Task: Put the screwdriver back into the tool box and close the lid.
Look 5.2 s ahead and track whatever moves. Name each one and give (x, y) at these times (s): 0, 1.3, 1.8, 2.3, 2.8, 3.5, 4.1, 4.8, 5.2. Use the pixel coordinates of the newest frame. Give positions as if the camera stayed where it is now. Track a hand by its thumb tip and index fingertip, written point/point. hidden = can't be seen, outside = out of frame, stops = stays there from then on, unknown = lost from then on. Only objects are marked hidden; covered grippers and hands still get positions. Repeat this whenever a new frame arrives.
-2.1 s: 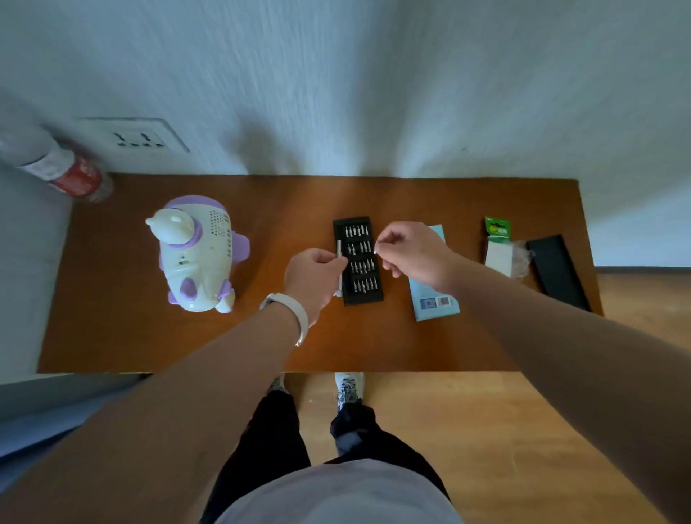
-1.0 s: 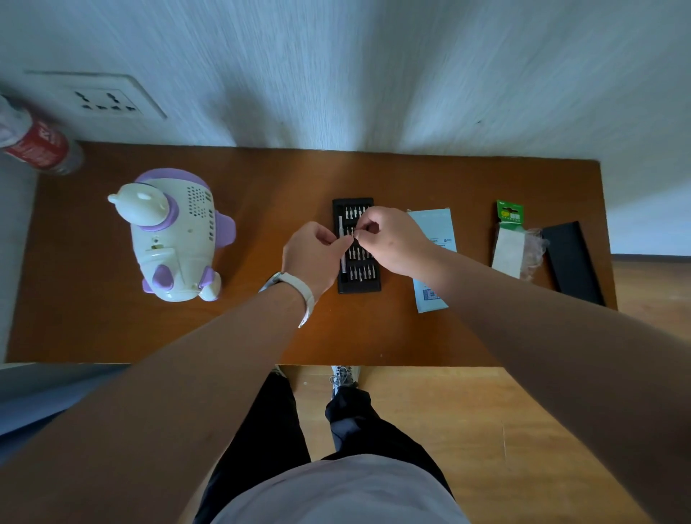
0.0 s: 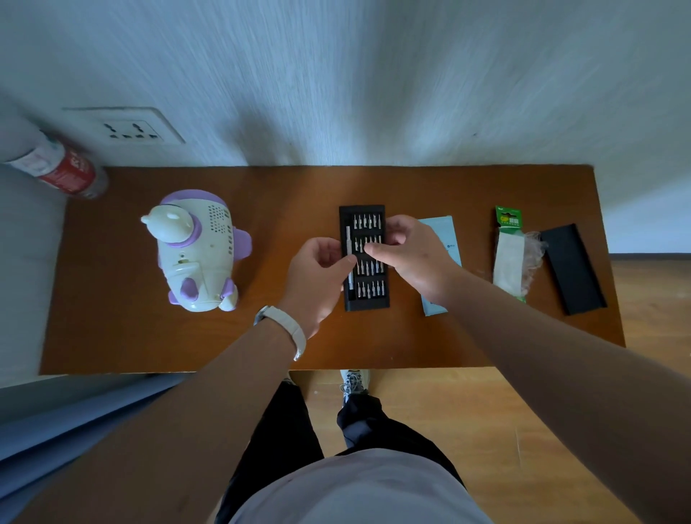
black screwdriver tool box: (364, 257) (404, 273) (461, 284) (496, 288) (513, 289) (491, 253) (356, 196) (265, 148) (283, 149)
black tool box lid: (573, 269) (573, 269) (573, 269) (573, 267) (572, 279) (587, 284) (477, 236) (449, 242) (467, 248)
left hand: (348, 255)/(343, 247) (394, 262)/(397, 249) (455, 274)/(454, 265) (494, 279)/(493, 269) (511, 279)/(511, 269) (488, 239)/(486, 227) (343, 183)/(339, 172) (266, 148)/(246, 135) (287, 156)/(254, 138)
right hand: (364, 244)/(373, 230) (409, 255)/(415, 231) (553, 282)/(552, 279) (565, 290)/(600, 278) (568, 301)/(582, 298) (582, 336)/(572, 293) (510, 267)/(464, 236) (461, 314)/(467, 214) (475, 316)/(492, 224)

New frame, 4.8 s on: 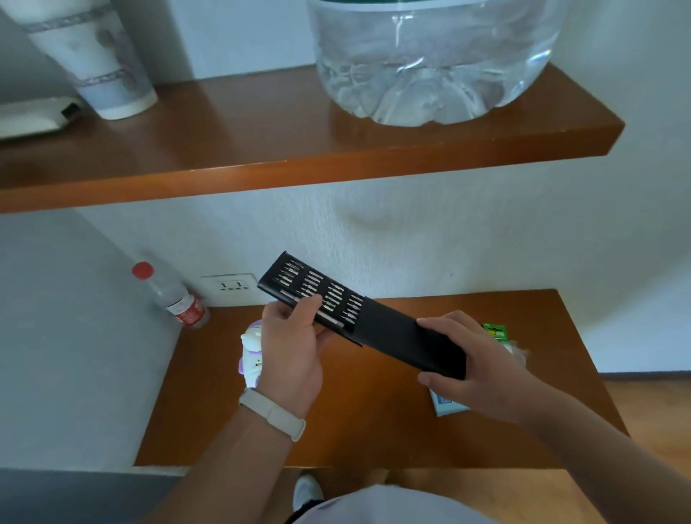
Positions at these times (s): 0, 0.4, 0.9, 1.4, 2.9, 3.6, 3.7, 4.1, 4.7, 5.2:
black screwdriver tool box: (315, 296) (324, 296) (328, 295) (322, 298) (329, 291) (332, 282) (332, 283) (332, 277) (318, 279) (312, 301)
black tool box lid: (409, 338) (423, 343) (439, 346) (431, 350) (432, 344) (436, 327) (435, 325) (434, 322) (422, 316) (423, 321)
left hand: (316, 296)/(307, 290) (326, 299)/(310, 292) (325, 296)/(312, 291) (320, 299)/(307, 294) (325, 291)/(330, 284) (375, 305)/(355, 284) (377, 307)/(355, 285) (378, 304)/(359, 284) (306, 264)/(325, 270) (303, 294)/(278, 257)
right hand: (419, 379)/(415, 323) (433, 383)/(430, 328) (452, 391)/(444, 335) (442, 394)/(437, 338) (443, 391)/(433, 333) (454, 373)/(437, 315) (449, 371)/(436, 314) (446, 369)/(434, 310) (438, 358)/(424, 300) (441, 360)/(426, 303)

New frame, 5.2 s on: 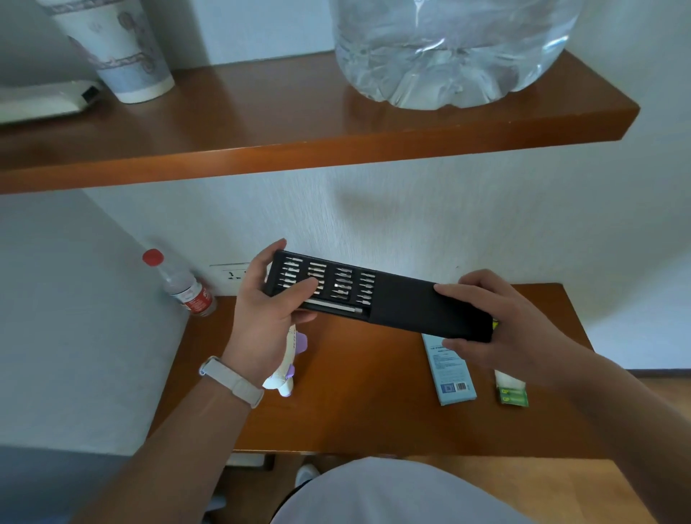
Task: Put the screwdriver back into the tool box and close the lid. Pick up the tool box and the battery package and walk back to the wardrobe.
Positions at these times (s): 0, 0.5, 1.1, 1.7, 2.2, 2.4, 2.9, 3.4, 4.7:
black screwdriver tool box: (322, 286) (332, 309) (353, 327) (380, 326) (378, 330) (382, 332) (395, 340) (395, 340) (417, 349)
black tool box lid: (431, 307) (443, 322) (418, 327) (400, 325) (380, 330) hidden hidden hidden hidden
green and white battery package: (510, 382) (510, 382) (510, 382) (510, 382) (510, 382) (510, 382) (510, 382) (510, 382) (509, 355)
left hand: (314, 279)/(289, 243) (319, 308)/(303, 273) (345, 325)/(326, 299) (375, 322)/(346, 296) (372, 325)/(346, 297) (371, 323)/(343, 285) (407, 346)/(396, 322) (405, 338)/(405, 321) (425, 346)/(417, 332)
right hand: (448, 346)/(434, 289) (462, 320)/(462, 277) (430, 308)/(437, 299) (413, 308)/(419, 299) (396, 308)/(403, 316) (402, 322)/(407, 327) (413, 347)/(419, 356) (404, 351)/(410, 368) (494, 393)/(522, 390)

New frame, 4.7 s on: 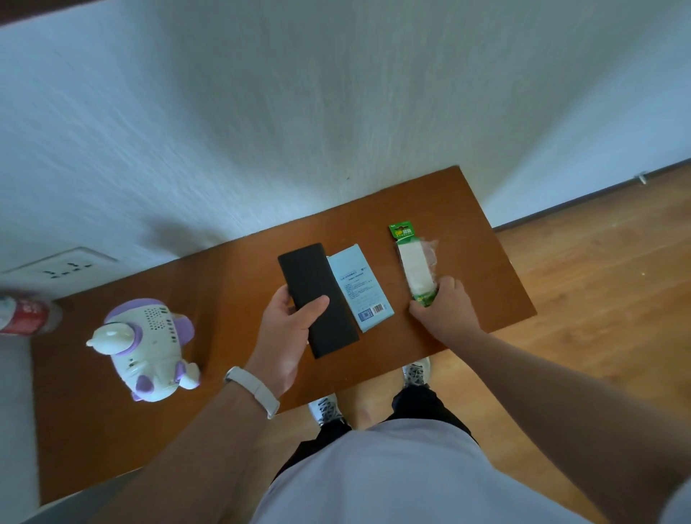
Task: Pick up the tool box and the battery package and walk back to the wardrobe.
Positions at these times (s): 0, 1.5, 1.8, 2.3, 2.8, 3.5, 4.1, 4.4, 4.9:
black screwdriver tool box: (317, 299) (262, 328) (258, 329) (264, 327) (265, 330) (334, 322) (685, 364) outside outside
green and white battery package: (416, 265) (344, 279) (346, 283) (353, 287) (358, 293) (443, 298) outside outside outside
light blue cardboard box: (360, 286) (360, 286) (344, 286) (361, 293) (364, 306) (458, 337) outside outside outside
left hand: (324, 294)/(314, 278) (268, 326)/(261, 307) (263, 326)/(258, 308) (270, 323)/(265, 305) (270, 326)/(265, 307) (342, 318)/(346, 299) outside outside outside
right hand: (409, 302)/(434, 290) (347, 315)/(380, 294) (355, 320)/(383, 300) (367, 319)/(385, 302) (366, 326)/(379, 317) (440, 341)/(443, 324) outside outside outside

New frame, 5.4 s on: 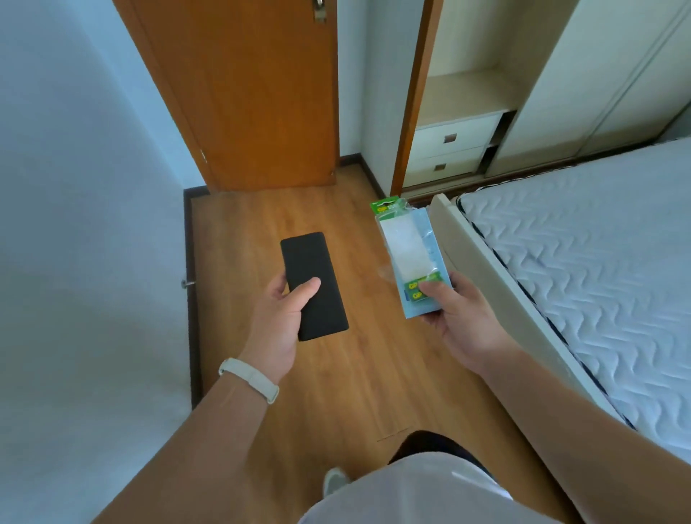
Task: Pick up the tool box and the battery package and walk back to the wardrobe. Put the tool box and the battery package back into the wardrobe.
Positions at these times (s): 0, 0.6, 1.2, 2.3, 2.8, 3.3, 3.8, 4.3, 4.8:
black screwdriver tool box: (314, 285) (379, 169) (412, 89) (443, 32) (475, 20) (475, 23) (478, 32) (480, 40) (457, 67)
green and white battery package: (406, 247) (442, 162) (458, 88) (474, 36) (505, 22) (506, 18) (508, 27) (501, 33) (476, 56)
light blue cardboard box: (424, 258) (454, 167) (468, 90) (478, 36) (510, 23) (510, 20) (513, 29) (507, 33) (482, 56)
left hand: (320, 280)/(315, 264) (385, 163)/(381, 159) (418, 83)/(414, 83) (446, 24)/(445, 30) (479, 12)/(474, 18) (480, 15)/(476, 22) (482, 26)/(478, 31) (482, 36)/(477, 37) (457, 65)/(454, 64)
right hand: (420, 286)/(413, 276) (446, 184)/(443, 190) (463, 97)/(460, 111) (472, 44)/(470, 53) (504, 28)/(501, 38) (504, 25)/(504, 32) (507, 34)/(506, 40) (507, 39)/(504, 43) (482, 60)/(481, 66)

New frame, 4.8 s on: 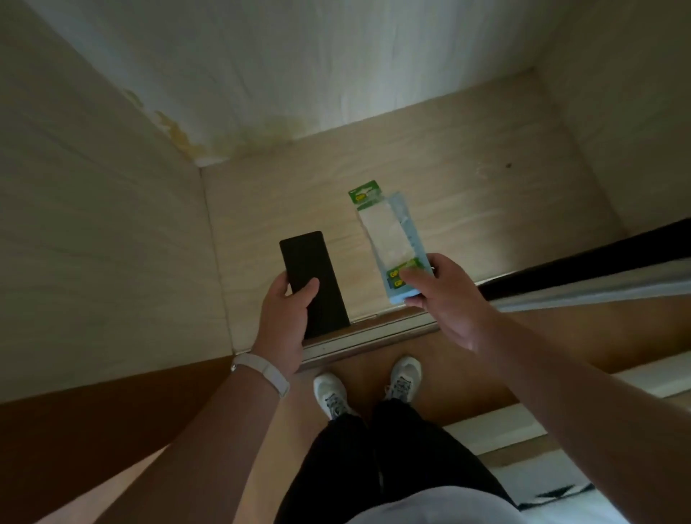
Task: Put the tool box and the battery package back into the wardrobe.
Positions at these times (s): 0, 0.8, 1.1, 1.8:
black screwdriver tool box: (314, 284) (319, 254) stops
green and white battery package: (385, 234) (388, 226) (386, 225) (373, 227)
light blue cardboard box: (404, 243) (402, 228) (402, 227) (398, 221)
left hand: (315, 278)/(310, 265) (321, 250)/(312, 243) (323, 251)/(312, 242) (323, 254)/(311, 259)
right hand: (397, 270)/(401, 267) (397, 254)/(405, 249) (398, 254)/(405, 247) (374, 258)/(391, 238)

